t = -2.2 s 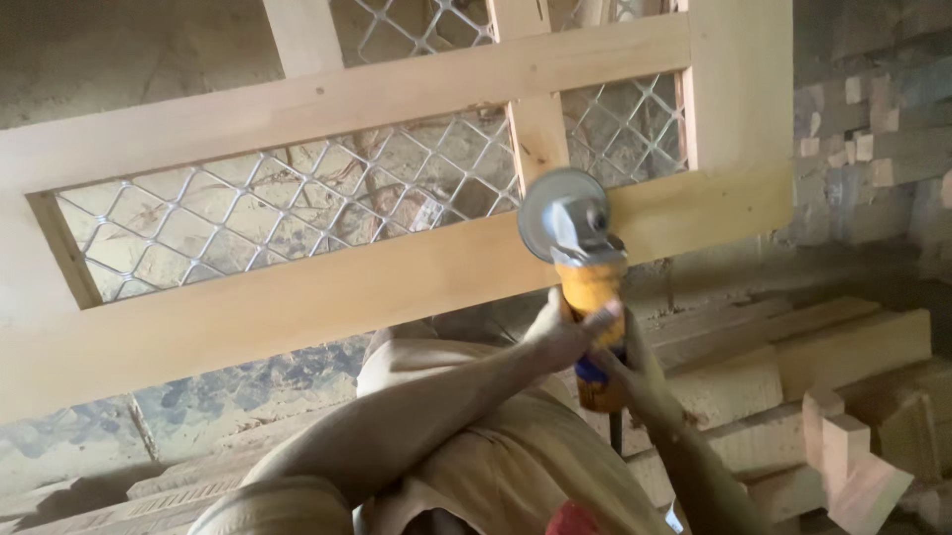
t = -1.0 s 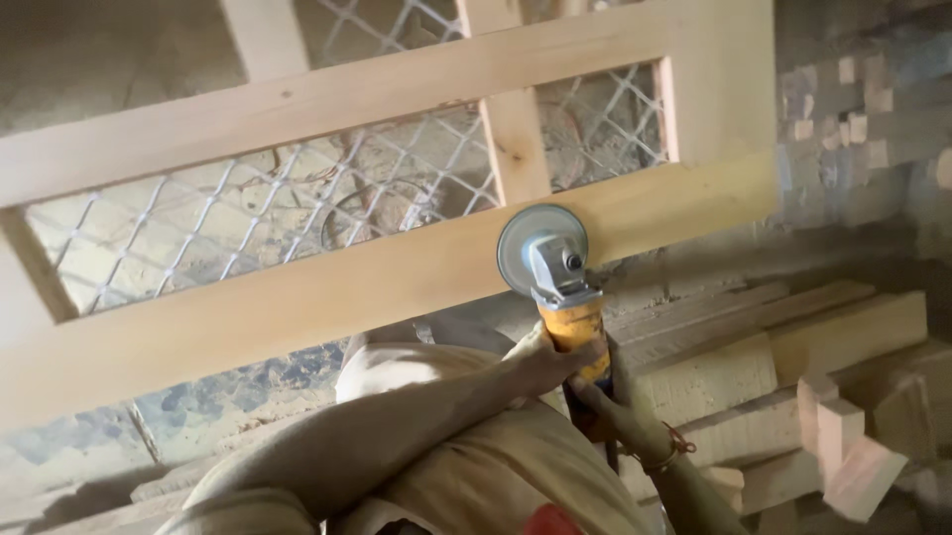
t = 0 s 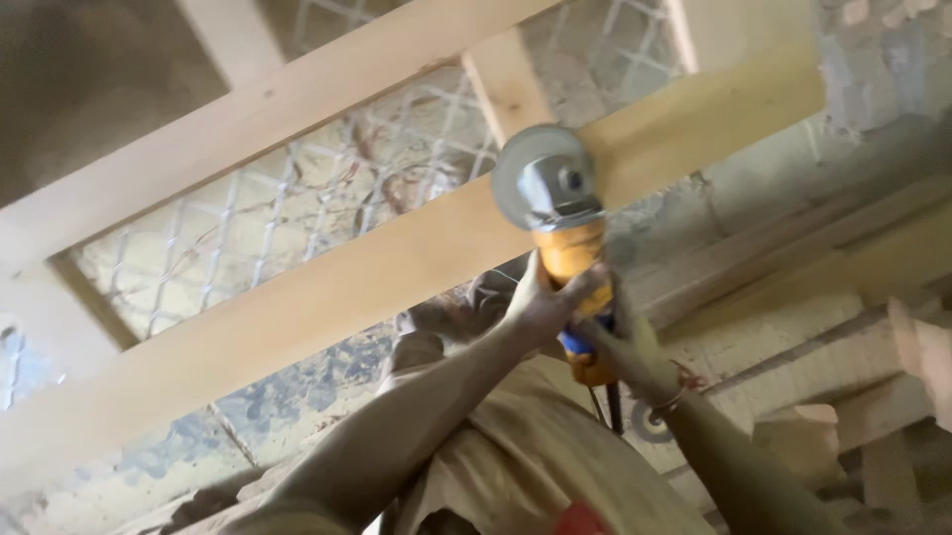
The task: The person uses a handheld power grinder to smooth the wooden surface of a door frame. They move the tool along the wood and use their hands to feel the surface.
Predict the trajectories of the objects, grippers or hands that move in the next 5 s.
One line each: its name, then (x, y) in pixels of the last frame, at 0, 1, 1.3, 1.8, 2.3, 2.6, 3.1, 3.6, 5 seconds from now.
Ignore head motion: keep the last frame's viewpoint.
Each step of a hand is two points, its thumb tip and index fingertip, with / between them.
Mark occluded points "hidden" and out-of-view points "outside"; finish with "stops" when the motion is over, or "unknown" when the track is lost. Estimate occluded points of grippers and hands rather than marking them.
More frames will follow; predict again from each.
yellow angle grinder: (568, 245) (115, 441) (313, 358) (625, 222) (795, 138) (713, 189) (753, 191) (727, 186) (438, 326)
left hand: (602, 270)/(579, 247) (128, 452)/(171, 408) (332, 375)/(340, 345) (667, 240)/(646, 219) (825, 151)/(777, 150) (757, 204)/(713, 187) (797, 205)/(747, 196) (773, 201)/(726, 184) (462, 340)/(449, 317)
right hand: (576, 317)/(595, 265) (161, 489)/(147, 411) (359, 411)/(354, 340) (656, 286)/(650, 237) (795, 197)/(784, 171) (720, 258)/(721, 213) (755, 254)/(757, 209) (732, 259)/(749, 210) (471, 391)/(475, 317)

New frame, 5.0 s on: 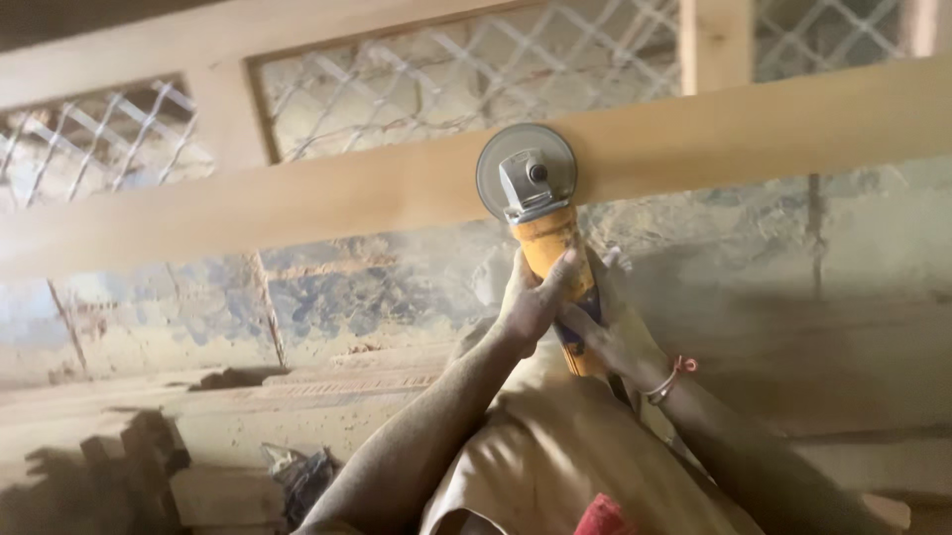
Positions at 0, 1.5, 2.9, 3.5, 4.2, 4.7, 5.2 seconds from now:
yellow angle grinder: (546, 238) (457, 219) outside (632, 215) (286, 235) (752, 179) outside
left hand: (568, 256)/(553, 239) (470, 227)/(470, 210) (789, 151)/(736, 51) (644, 240)/(647, 241) (293, 242)/(315, 224) (797, 180)/(781, 163) outside
right hand: (560, 308)/(585, 240) (492, 277)/(504, 214) outside (650, 281)/(659, 232) (324, 280)/(322, 215) (787, 233)/(777, 182) (853, 35)/outside

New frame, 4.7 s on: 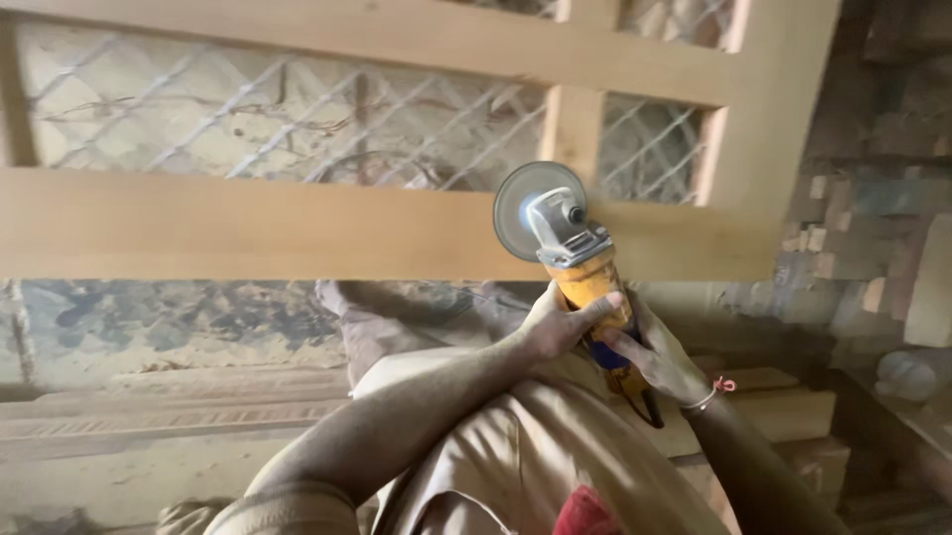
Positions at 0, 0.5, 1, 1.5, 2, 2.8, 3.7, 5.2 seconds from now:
yellow angle grinder: (585, 278) (647, 125) (619, 236) (655, 289) (763, 277) (630, 126) (809, 158) (250, 41)
left hand: (616, 293)/(607, 268) (680, 130)/(653, 131) (662, 246)/(633, 227) (672, 336)/(627, 321) (622, 268)/(584, 173) (658, 141)/(623, 139) (844, 175)/(768, 174) (251, 38)/(288, 50)
right hand: (603, 331)/(603, 282) (669, 182)/(666, 133) (645, 290)/(647, 241) (669, 347)/(666, 318) (757, 330)/(754, 301) (640, 196)/(650, 139) (805, 207)/(803, 180) (293, 130)/(315, 59)

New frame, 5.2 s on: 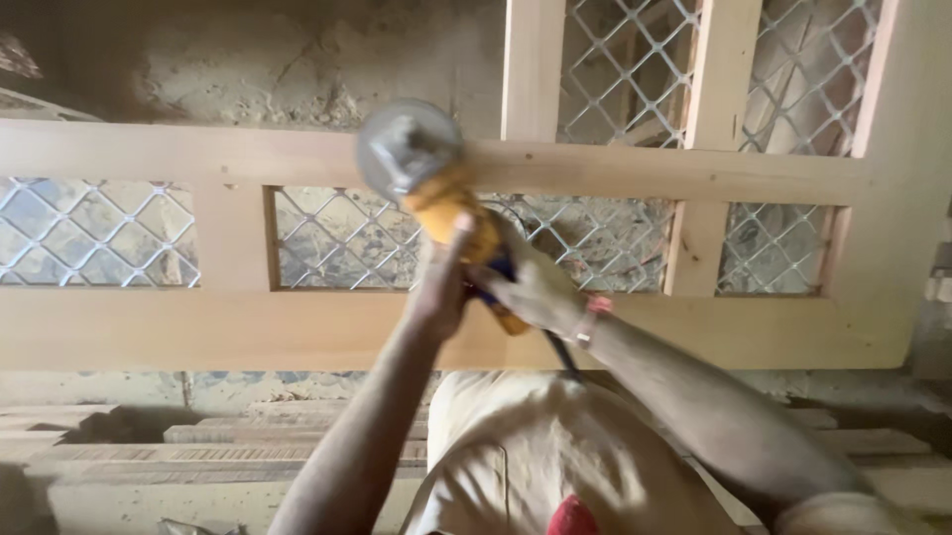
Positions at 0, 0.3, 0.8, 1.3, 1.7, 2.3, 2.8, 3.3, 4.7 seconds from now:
yellow angle grinder: (446, 211) (611, 218) outside (607, 33) (587, 203) (753, 245) (898, 273) (893, 261) (869, 408)
left hand: (460, 223)/(468, 208) (639, 231)/(625, 219) outside (642, 26)/(633, 35) (618, 214)/(597, 198) (794, 259)/(756, 240) outside/(907, 270) (942, 279)/(860, 266) (697, 301)/(731, 272)
right hand: (474, 275)/(487, 213) (633, 279)/(638, 226) (634, 25)/outside (631, 89)/(633, 39) (616, 265)/(620, 208) (768, 301)/(771, 249) (905, 333)/(897, 300) (881, 320)/(882, 286) (851, 454)/(853, 423)

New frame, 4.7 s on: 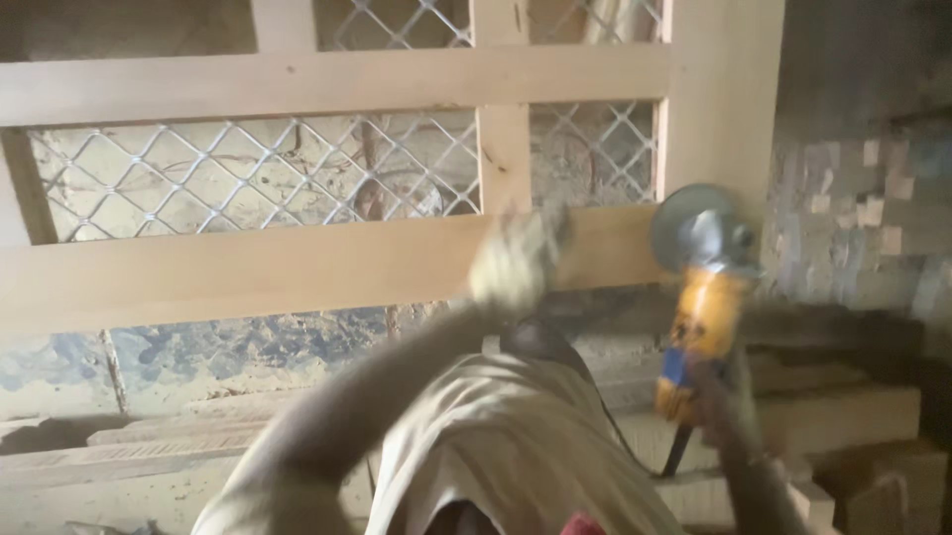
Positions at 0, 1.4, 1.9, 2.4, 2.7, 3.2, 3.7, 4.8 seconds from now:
yellow angle grinder: (708, 302) (548, 150) (556, 275) (632, 309) (741, 288) (728, 98) (775, 61) (723, 307)
left hand: (522, 213)/(535, 171) (576, 170)/(549, 168) (587, 299)/(562, 278) (664, 344)/(628, 323) (773, 324)/(703, 305) (765, 102)/(709, 120) (801, 66)/(761, 88) (738, 328)/(697, 306)
right hand: (690, 352)/(698, 322) (567, 223)/(588, 162) (569, 343)/(589, 272) (637, 373)/(655, 323) (730, 348)/(741, 313) (739, 162)/(750, 120) (755, 122)/(790, 82) (710, 367)/(739, 329)

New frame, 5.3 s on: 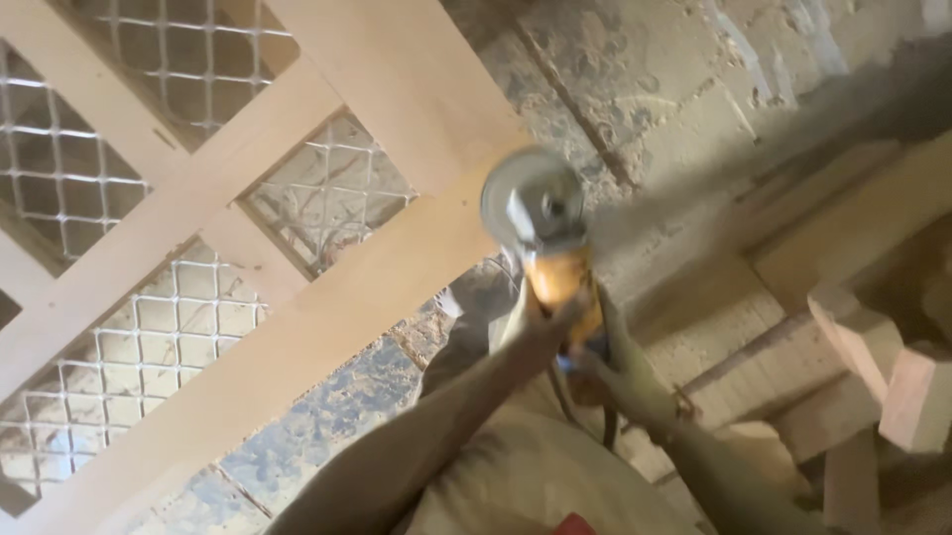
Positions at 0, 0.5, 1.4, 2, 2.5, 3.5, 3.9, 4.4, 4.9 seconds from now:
yellow angle grinder: (558, 276) (555, 254) (197, 481) outside outside outside outside outside outside
left hand: (577, 292)/(549, 261) (578, 278)/(558, 257) (181, 513)/(202, 475) outside outside outside outside outside outside
right hand: (569, 350)/(596, 281) (573, 331)/(592, 266) (253, 504)/(227, 447) outside outside outside outside outside outside

